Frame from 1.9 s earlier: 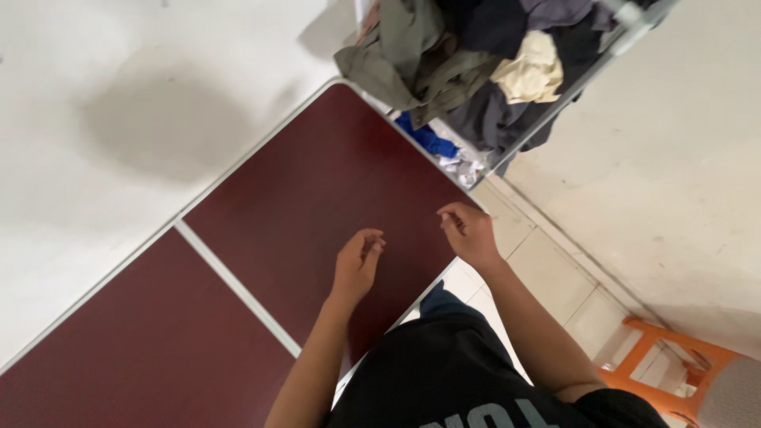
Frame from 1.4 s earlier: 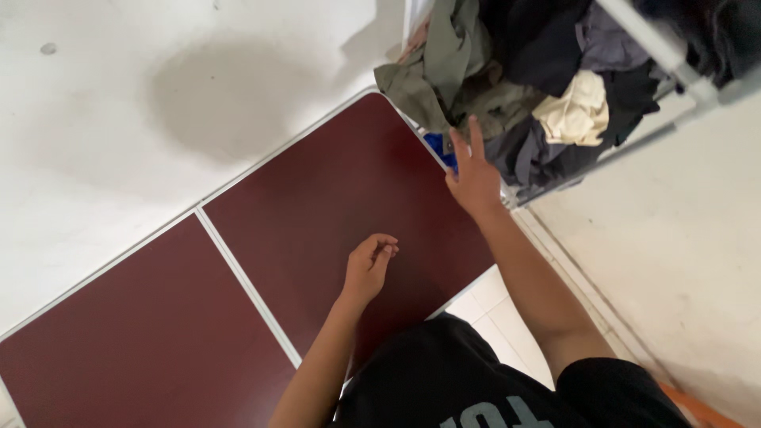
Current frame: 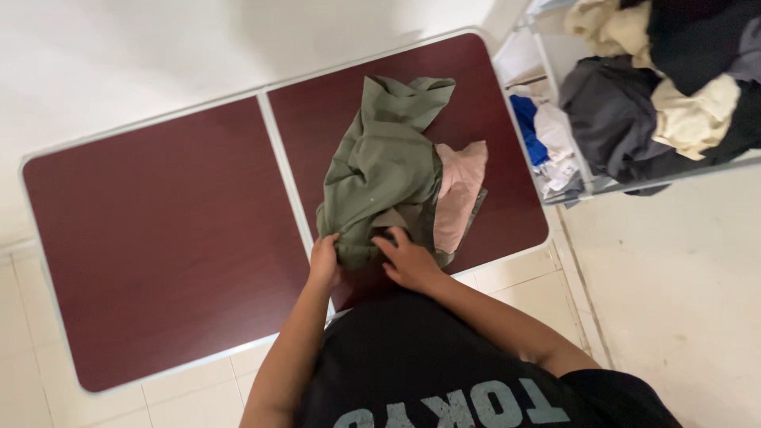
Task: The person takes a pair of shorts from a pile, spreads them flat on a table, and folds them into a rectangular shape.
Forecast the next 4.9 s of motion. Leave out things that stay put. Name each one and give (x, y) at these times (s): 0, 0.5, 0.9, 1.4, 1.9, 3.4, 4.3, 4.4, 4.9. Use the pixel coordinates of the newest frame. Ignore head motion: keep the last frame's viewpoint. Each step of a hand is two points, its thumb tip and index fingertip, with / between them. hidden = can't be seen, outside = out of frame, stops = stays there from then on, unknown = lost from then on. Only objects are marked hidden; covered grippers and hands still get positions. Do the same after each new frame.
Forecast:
olive green shorts: (392, 172) (330, 200) (319, 210) (318, 253) (334, 254) (349, 247) (341, 246) (337, 255) (340, 259)
left hand: (334, 234)/(337, 227) (343, 290)/(321, 263) (334, 237)/(331, 224) (299, 238)/(316, 235) (294, 238)/(286, 246) (331, 294)/(320, 295) (352, 271)/(340, 242) (359, 268)/(342, 238) (335, 238)/(318, 242)
right hand: (386, 266)/(379, 237) (379, 263)/(377, 248) (374, 257)/(372, 248) (399, 219)/(395, 204) (391, 196)/(398, 180) (412, 167)/(411, 163) (404, 198)/(387, 201) (389, 206)/(385, 215) (366, 232)/(374, 232)

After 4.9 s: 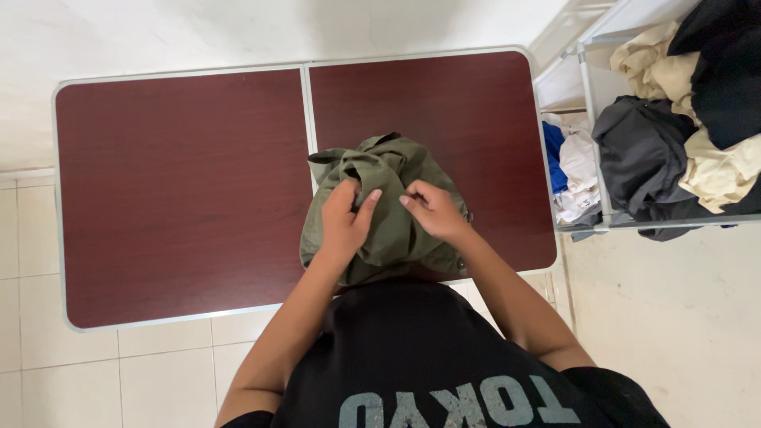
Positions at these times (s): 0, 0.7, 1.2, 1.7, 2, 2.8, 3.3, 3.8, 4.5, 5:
olive green shorts: (385, 207) (384, 207) (389, 207) (385, 208) (385, 209) (400, 186) (401, 174) (409, 175) (406, 169) (410, 175)
left hand: (378, 193)/(361, 193) (386, 204)/(367, 174) (349, 199)/(336, 187) (353, 189)/(368, 183) (379, 204)/(387, 190) (312, 204)/(317, 212) (323, 208)/(310, 197) (366, 221)/(364, 215) (384, 253)/(389, 241) (374, 228)/(369, 224)
right hand: (402, 199)/(408, 201) (434, 178)/(408, 175) (432, 187)/(424, 167) (413, 196)/(430, 169) (408, 204)/(416, 198) (420, 225)/(425, 222) (440, 176)/(449, 170) (404, 230)/(412, 203) (400, 184)/(394, 188) (398, 213)/(402, 198)

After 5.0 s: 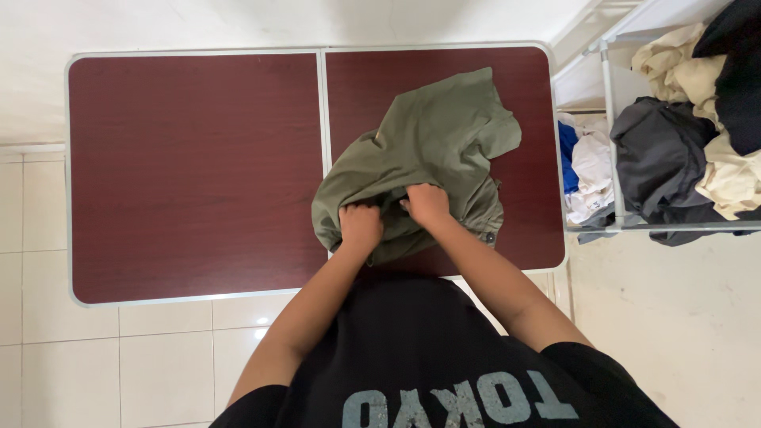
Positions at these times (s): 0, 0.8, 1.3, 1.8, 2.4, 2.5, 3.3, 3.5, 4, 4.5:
olive green shorts: (419, 166) (418, 165) (421, 164) (423, 166) (405, 171) (395, 178) (394, 196) (398, 196) (395, 196) (386, 181)
left hand: (380, 219)/(375, 215) (376, 223)/(375, 188) (333, 210)/(324, 206) (378, 243)/(372, 220) (324, 215)/(337, 225) (326, 232)/(330, 238) (393, 235)/(391, 233) (400, 236)/(399, 235) (395, 210)/(392, 225) (376, 182)/(370, 193)
right hand: (404, 204)/(410, 189) (402, 209)/(402, 202) (445, 182)/(446, 181) (485, 244)/(501, 213) (449, 248)/(450, 248) (431, 251)/(435, 252) (417, 238)/(411, 229) (411, 238)/(414, 229) (406, 234)/(405, 228) (407, 249)/(413, 248)

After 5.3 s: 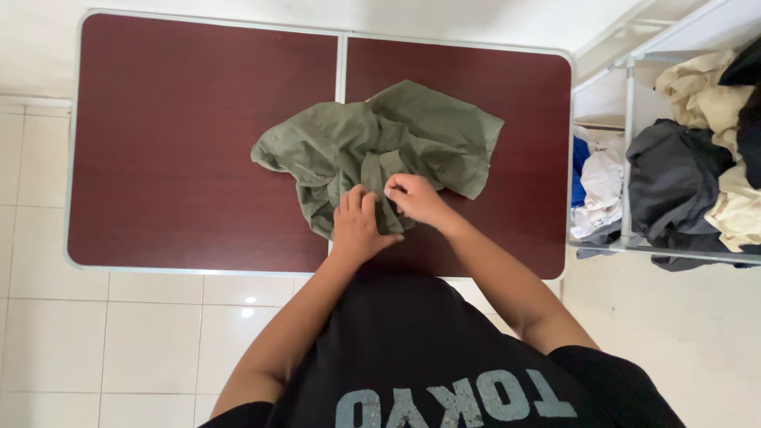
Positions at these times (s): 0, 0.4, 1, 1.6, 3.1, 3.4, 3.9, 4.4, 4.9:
left hand: (394, 237)/(373, 199) (365, 212)/(364, 199) (366, 201)/(372, 174) (359, 207)/(358, 189) (379, 173)/(370, 183) (379, 177)/(369, 186) (380, 223)/(370, 209) (371, 191)/(363, 191) (379, 192)/(381, 194)
right hand: (387, 192)/(389, 197) (380, 191)/(382, 193) (392, 219)/(387, 217) (387, 215)/(411, 240) (390, 220)/(392, 214) (386, 221)/(393, 220) (386, 214)/(392, 213) (383, 220)/(391, 237) (395, 201)/(393, 201)

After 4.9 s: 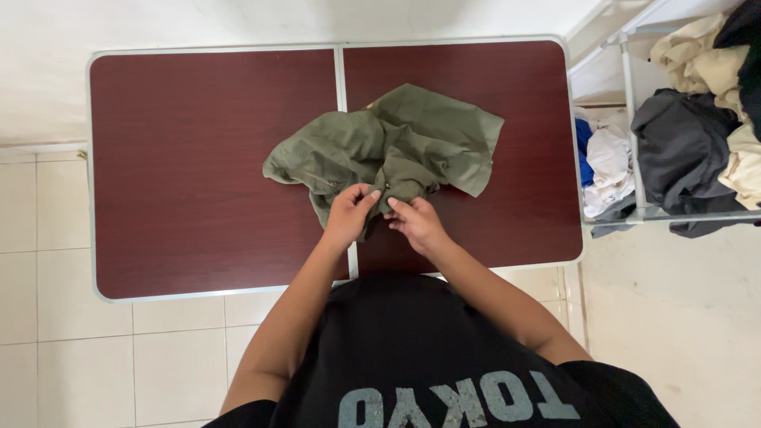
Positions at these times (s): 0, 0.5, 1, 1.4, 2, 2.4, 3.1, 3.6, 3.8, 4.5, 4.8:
olive green shorts: (383, 150) (380, 150) (380, 155) (379, 151) (376, 147) (370, 148) (364, 164) (377, 169) (378, 170) (388, 158) (399, 182)
left hand: (376, 194)/(378, 196) (374, 200)/(380, 198) (379, 205)/(375, 197) (380, 197)/(376, 196) (385, 206)/(382, 202) (355, 198)/(358, 196) (310, 184)/(301, 166) (300, 237)/(292, 209) (311, 243)/(304, 226) (298, 231)/(294, 214) (324, 262)/(310, 240)
right hand: (394, 202)/(392, 202) (388, 202)/(397, 205) (389, 201)/(393, 209) (395, 195)/(392, 201) (387, 215)/(394, 211) (389, 230)/(413, 209) (426, 155)/(429, 142) (447, 191)/(459, 173) (438, 225)/(446, 198) (479, 193)/(484, 172) (467, 260)/(482, 239)

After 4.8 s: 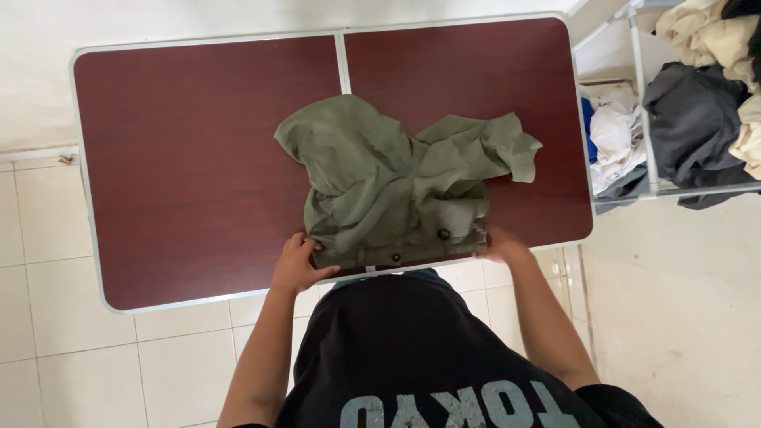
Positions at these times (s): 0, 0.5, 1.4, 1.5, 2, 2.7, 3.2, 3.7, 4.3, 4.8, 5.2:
olive green shorts: (402, 181) (394, 179) (382, 171) (389, 171) (377, 176) (367, 168) (336, 157) (334, 161) (346, 175) (346, 181) (344, 181)
left hand: (332, 269)/(316, 248) (330, 230)/(320, 212) (302, 216)/(280, 211) (309, 209)/(289, 204) (293, 221)/(282, 223) (382, 237)/(347, 191) (301, 203)/(261, 187) (320, 230)/(311, 224) (294, 254)/(288, 266) (274, 234)/(274, 243) (263, 226)/(265, 222)
right hand: (475, 255)/(489, 232) (411, 132)/(414, 126) (448, 92)/(448, 89) (429, 85)/(434, 71) (412, 53)/(411, 33) (494, 173)/(496, 177) (500, 134)/(494, 158) (441, 168)/(432, 160) (465, 189)/(481, 187) (468, 152)/(476, 150) (470, 132)/(473, 141)

